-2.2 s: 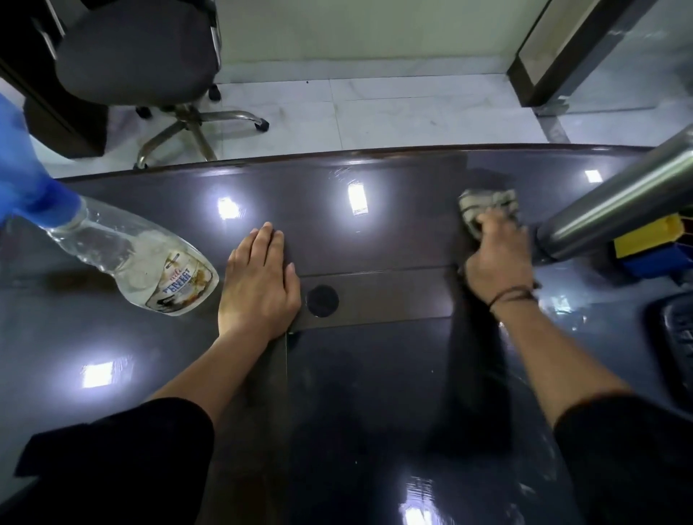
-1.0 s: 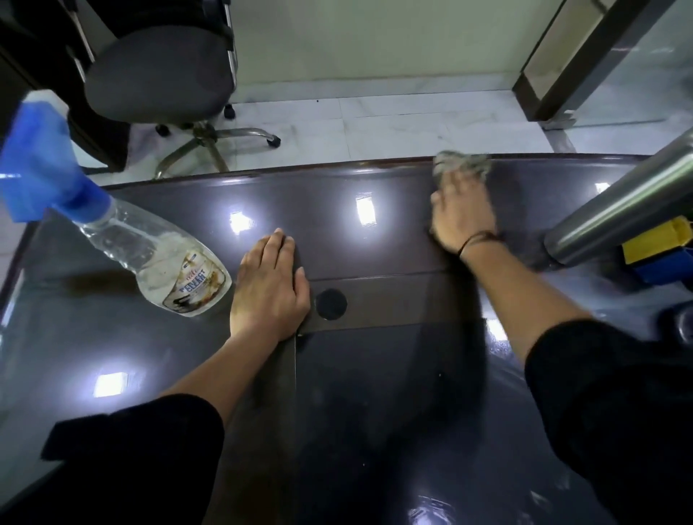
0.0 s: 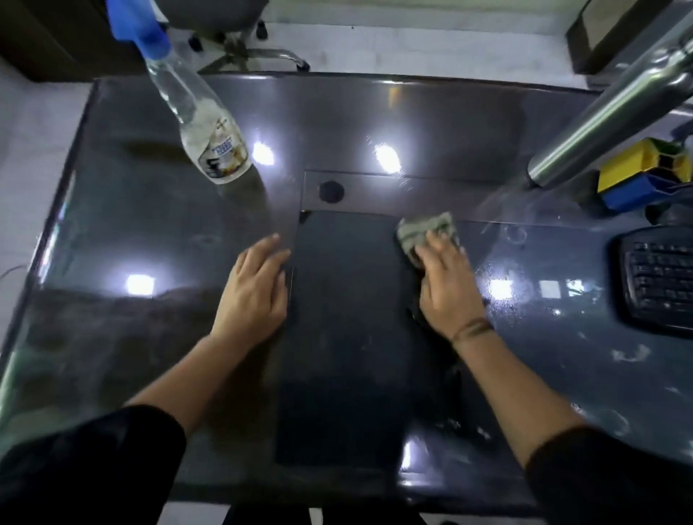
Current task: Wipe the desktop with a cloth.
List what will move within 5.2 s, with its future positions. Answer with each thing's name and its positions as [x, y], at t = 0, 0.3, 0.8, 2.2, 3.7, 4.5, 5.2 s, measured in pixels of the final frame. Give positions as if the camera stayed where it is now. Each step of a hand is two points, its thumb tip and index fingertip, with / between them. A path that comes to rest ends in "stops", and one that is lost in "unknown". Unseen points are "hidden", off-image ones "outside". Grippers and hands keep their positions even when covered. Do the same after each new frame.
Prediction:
striped grey-green cloth: [426, 236] [299, 316] [332, 297] [588, 325] [568, 255] [437, 241] [498, 211]
left hand: [278, 276]/[284, 255] [232, 357]/[238, 326] [230, 366]/[237, 328] [382, 351]/[391, 316] [385, 354]/[392, 318] [388, 354]/[391, 318] [368, 324]/[364, 301]
right hand: [429, 281]/[419, 252] [312, 381]/[291, 344] [322, 361]/[315, 316] [564, 373]/[560, 329] [541, 291]/[552, 252] [460, 286]/[432, 256] [491, 264]/[476, 229]

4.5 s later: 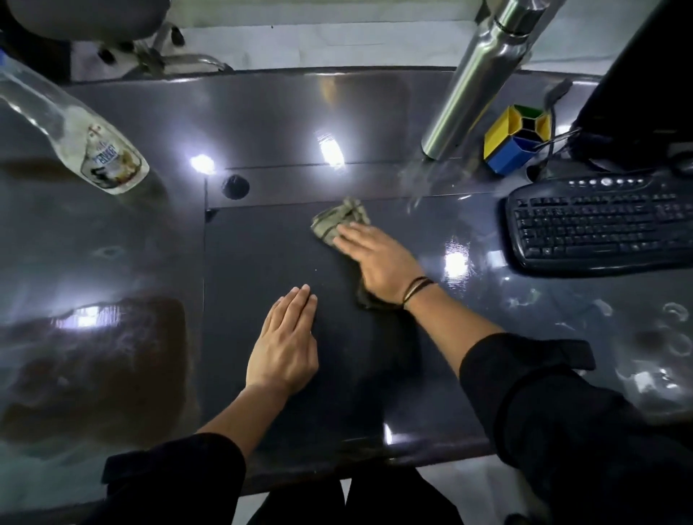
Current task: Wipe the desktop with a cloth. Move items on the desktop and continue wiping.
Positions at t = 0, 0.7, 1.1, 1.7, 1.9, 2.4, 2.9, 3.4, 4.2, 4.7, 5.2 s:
striped grey-green cloth: [340, 222] [392, 186] [369, 264] [456, 192] [456, 192] [457, 192] [463, 202] [478, 231] [480, 232] [474, 151] [469, 128]
stainless steel water bottle: [479, 79] [479, 79] [479, 79] [485, 66] [441, 58] [295, 72] stops
multicolored pen holder with pen: [516, 140] [516, 140] [516, 140] [516, 140] [516, 140] [516, 140] [516, 140] [524, 136] [356, 148] [348, 164] [348, 164]
left hand: [304, 334]/[308, 301] [272, 308]/[272, 288] [338, 200]/[331, 188] [498, 111]/[464, 77] [467, 100]/[434, 75] [342, 101]/[294, 85] [386, 152]/[355, 135] [536, 171]/[519, 105] [390, 174]/[347, 121] [356, 212]/[324, 169] [401, 223]/[410, 196]
right hand: [366, 261]/[340, 236] [393, 236]/[379, 206] [419, 295]/[381, 278] [462, 237]/[447, 209] [462, 236]/[447, 209] [463, 235]/[447, 209] [464, 247]/[453, 216] [477, 283]/[468, 248] [481, 278]/[471, 246] [459, 188]/[457, 158] [465, 166]/[454, 139]

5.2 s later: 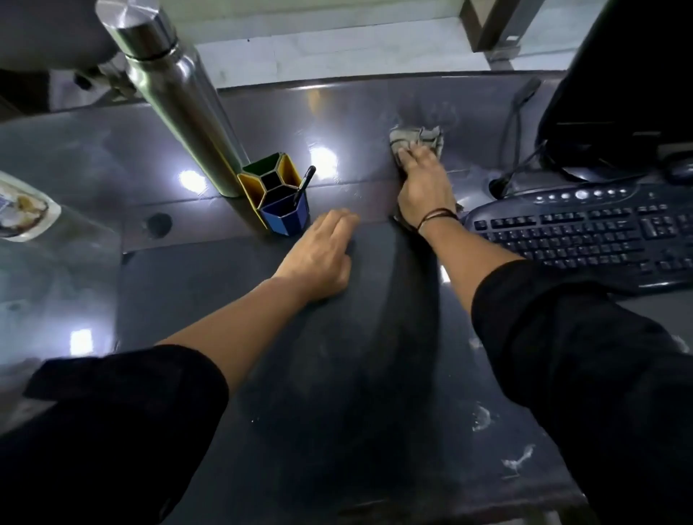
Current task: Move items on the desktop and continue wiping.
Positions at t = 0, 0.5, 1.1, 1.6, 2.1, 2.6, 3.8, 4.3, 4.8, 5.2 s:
striped grey-green cloth: [416, 143] [392, 109] [349, 96] [344, 98] [316, 118] [415, 124] [455, 69] [395, 71] [418, 70] [447, 106]
left hand: [335, 259]/[348, 226] [346, 241]/[342, 208] stops
right hand: [414, 187]/[403, 155] [383, 152]/[377, 123] [368, 145]/[352, 110] [363, 148]/[344, 108] [345, 165]/[320, 130] [416, 173]/[414, 134] [439, 94]/[440, 77] [391, 85]/[391, 69] [408, 103]/[405, 75] [437, 143]/[438, 120]

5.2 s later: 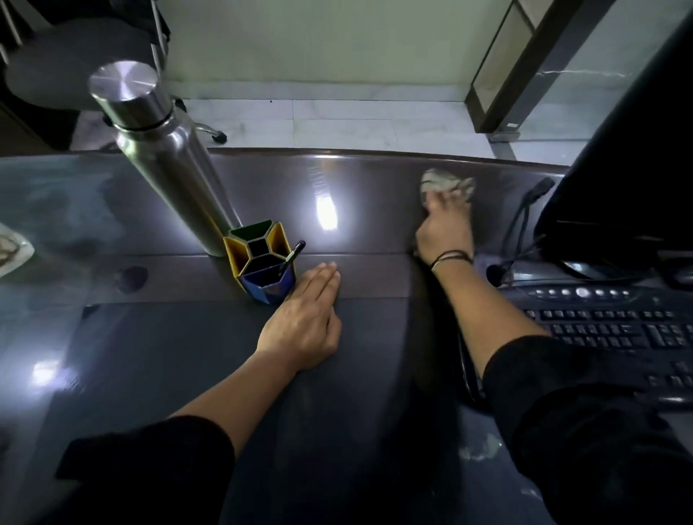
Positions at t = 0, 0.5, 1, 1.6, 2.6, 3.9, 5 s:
striped grey-green cloth: [446, 187] [358, 320] [106, 524] [274, 500] [183, 428] [199, 490] [134, 400]
clear spray bottle with blue nozzle: [13, 250] [13, 250] [13, 250] [13, 250] [13, 250] [84, 480] outside
left hand: [329, 312]/[333, 276] [196, 452]/[218, 413] outside outside outside outside outside
right hand: [434, 222]/[437, 198] [379, 385]/[356, 330] outside outside/[278, 512] [167, 498]/[169, 434] outside/[187, 524] [145, 469]/[131, 414]

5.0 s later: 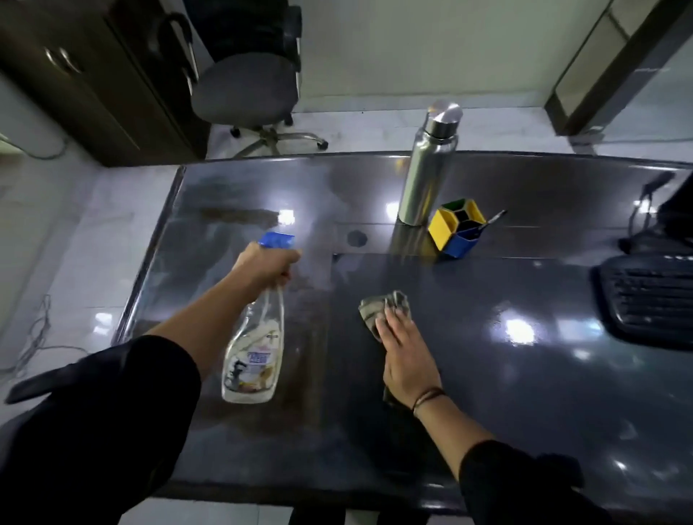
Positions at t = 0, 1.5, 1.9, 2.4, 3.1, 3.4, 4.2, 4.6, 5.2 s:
striped grey-green cloth: [383, 311] [322, 234] [177, 202] [164, 176] [102, 346] [223, 400] [152, 366] [234, 406] [298, 398]
clear spray bottle with blue nozzle: [258, 330] [164, 275] [133, 298] [101, 349] [60, 524] outside outside outside outside
left hand: [299, 255]/[290, 268] [180, 195]/[170, 203] [156, 211]/[149, 221] [134, 254]/[125, 266] [82, 395]/[80, 413] [110, 462]/[105, 489] [72, 496]/[69, 507] [54, 515]/outside [259, 474]/[245, 498]
right hand: [393, 353]/[383, 319] [315, 259]/[321, 245] [172, 231]/[183, 224] [157, 200]/[165, 191] [107, 390]/[105, 356] [240, 448]/[235, 403] [123, 422]/[138, 386] [234, 448]/[241, 415] [302, 451]/[308, 411]

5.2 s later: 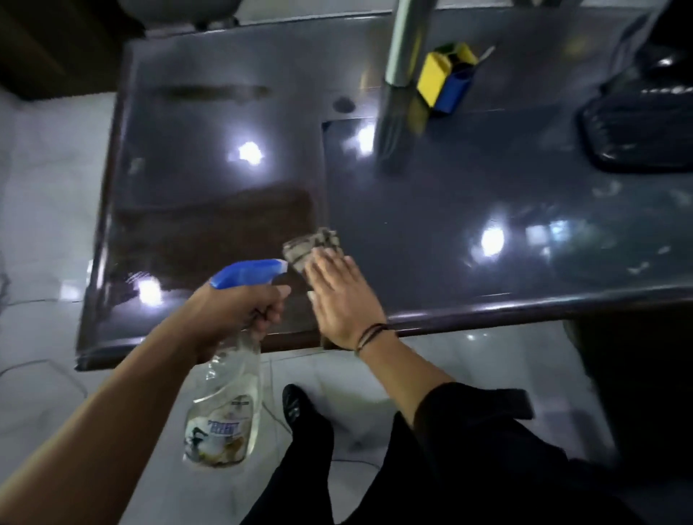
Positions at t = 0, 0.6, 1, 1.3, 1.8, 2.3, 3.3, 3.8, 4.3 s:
striped grey-green cloth: [311, 249] [512, 232] [603, 232] [691, 261] outside [625, 201] [602, 206] hidden hidden
clear spray bottle with blue nozzle: [227, 379] [481, 342] [553, 283] [581, 256] [593, 238] [570, 222] [557, 226] outside outside
left hand: [290, 289]/[283, 306] [513, 252]/[503, 262] [615, 214]/[599, 227] [654, 197]/[637, 209] [642, 172]/[628, 181] [612, 167]/[606, 173] [615, 179]/[604, 187] outside outside
right hand: [322, 293]/[321, 263] [492, 267]/[503, 240] [610, 270]/[610, 239] [673, 303]/[686, 265] outside [609, 230]/[609, 208] [578, 248]/[585, 211] [610, 260]/[611, 228] [687, 250]/[684, 222]

